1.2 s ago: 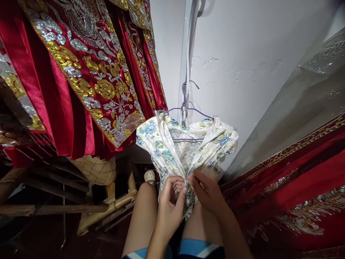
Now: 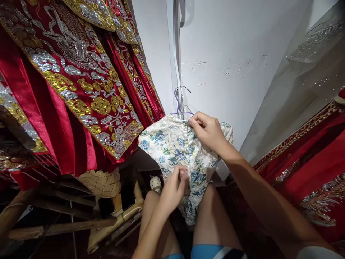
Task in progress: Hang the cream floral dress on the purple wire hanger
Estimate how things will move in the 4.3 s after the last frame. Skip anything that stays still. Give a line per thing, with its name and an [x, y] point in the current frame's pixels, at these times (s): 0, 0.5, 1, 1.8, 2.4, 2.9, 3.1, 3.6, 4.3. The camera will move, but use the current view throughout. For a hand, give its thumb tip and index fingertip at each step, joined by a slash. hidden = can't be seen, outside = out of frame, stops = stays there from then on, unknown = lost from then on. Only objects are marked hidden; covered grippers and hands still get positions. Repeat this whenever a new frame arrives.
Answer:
cream floral dress: [183, 157] [184, 162] [186, 155] [189, 180] [185, 181] [189, 202] [180, 186] [183, 173] [182, 176]
purple wire hanger: [182, 114] [182, 113] [178, 120] [182, 124] [182, 124] [182, 124] [182, 124] [182, 124] [188, 123]
left hand: [186, 175]/[188, 172] [178, 120]/[179, 124] [143, 149]/[144, 147] [164, 178]/[167, 181] [201, 209]/[215, 205] [180, 199]/[179, 201] [166, 198]/[157, 204] [146, 158]/[145, 163] [157, 131]/[163, 124]
right hand: [190, 121]/[193, 128] [185, 135]/[189, 140] [186, 162]/[190, 171] [191, 193]/[196, 202] unknown

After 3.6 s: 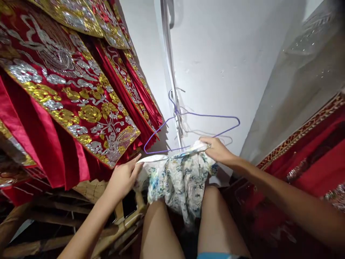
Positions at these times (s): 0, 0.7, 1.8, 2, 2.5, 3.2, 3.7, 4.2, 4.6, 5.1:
cream floral dress: [182, 181] [181, 184] [186, 171] [186, 167] [150, 215] [172, 162] [173, 165] [178, 163] [177, 166] [173, 169]
purple wire hanger: [184, 128] [185, 128] [176, 121] [175, 119] [122, 164] [176, 115] [180, 124] [185, 121] stops
left hand: [143, 166]/[143, 171] [153, 137]/[159, 130] [145, 134]/[144, 140] [140, 124]/[145, 138] [133, 132]/[152, 146] [171, 183]/[168, 172] [187, 199]/[180, 184] [208, 212]/[201, 194] [204, 212]/[196, 194] [179, 206]/[174, 197]
right hand: [204, 150]/[200, 152] [207, 153]/[200, 151] [233, 131]/[217, 134] [229, 117]/[221, 118] [179, 209]/[165, 156] [200, 137]/[200, 120] [194, 195]/[192, 185] [203, 187]/[201, 183] [197, 188]/[197, 183] [210, 188]/[207, 191]

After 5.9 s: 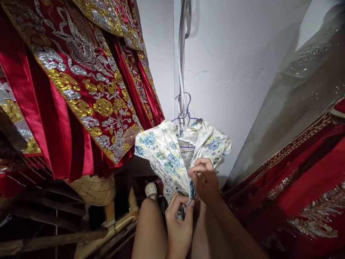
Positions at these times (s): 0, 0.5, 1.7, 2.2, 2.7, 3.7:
cream floral dress: [182, 158] [184, 167] [184, 164] [197, 164] [183, 208] [186, 188]
purple wire hanger: [187, 122] [187, 119] [184, 124] [183, 128] stops
left hand: [189, 202]/[190, 210] [200, 213]/[200, 223] [149, 113]/[153, 117] [155, 168]/[156, 170] [160, 183]/[162, 184] unknown
right hand: [192, 172]/[191, 176] [194, 124]/[193, 127] [182, 161]/[181, 164] [196, 177]/[194, 185] [197, 193]/[197, 205] [193, 136]/[189, 134]

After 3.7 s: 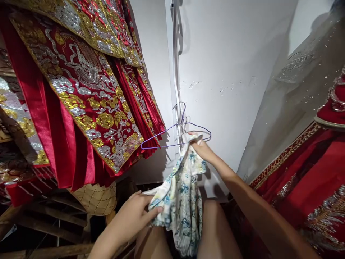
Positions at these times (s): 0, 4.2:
cream floral dress: [184, 194] [174, 179]
right hand: [191, 142]/[187, 140] [197, 200]/[196, 199]

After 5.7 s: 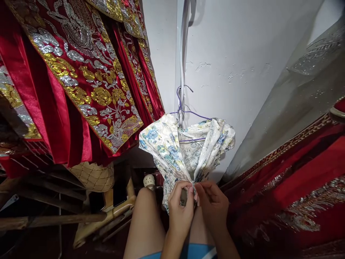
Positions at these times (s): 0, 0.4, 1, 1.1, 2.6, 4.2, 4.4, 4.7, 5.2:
cream floral dress: [183, 157] [180, 156] [179, 158] [179, 155] [187, 154] [192, 198] [186, 197] [176, 176] [182, 171]
purple wire hanger: [183, 119] [183, 120] [179, 112] [179, 111] [176, 121] [180, 121] stops
left hand: [190, 188]/[193, 191] [187, 191]/[186, 193] [183, 200]/[185, 210] [178, 184]/[180, 190] [143, 153]/[143, 149] [179, 193]/[178, 198] [162, 202]/[159, 198] [143, 162]/[149, 158] [147, 153]/[149, 145]
right hand: [196, 185]/[194, 192] [192, 173]/[192, 179] [181, 111]/[184, 117] [183, 117]/[184, 121] [179, 160]/[179, 167] [188, 149]/[187, 178] [193, 184]/[196, 186] [194, 138]/[186, 126] [204, 142]/[202, 144]

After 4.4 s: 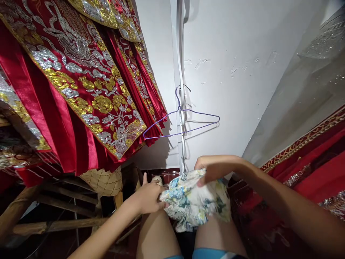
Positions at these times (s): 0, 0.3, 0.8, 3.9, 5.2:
cream floral dress: [194, 200] [182, 178] [188, 173] [184, 169] [179, 166]
left hand: [170, 206]/[166, 202] [149, 166]/[154, 161] [151, 157]/[153, 148] unknown
right hand: [201, 187]/[204, 188] [199, 138]/[189, 126] [209, 142]/[207, 144] [231, 127]/[224, 131] [206, 186]/[219, 190]

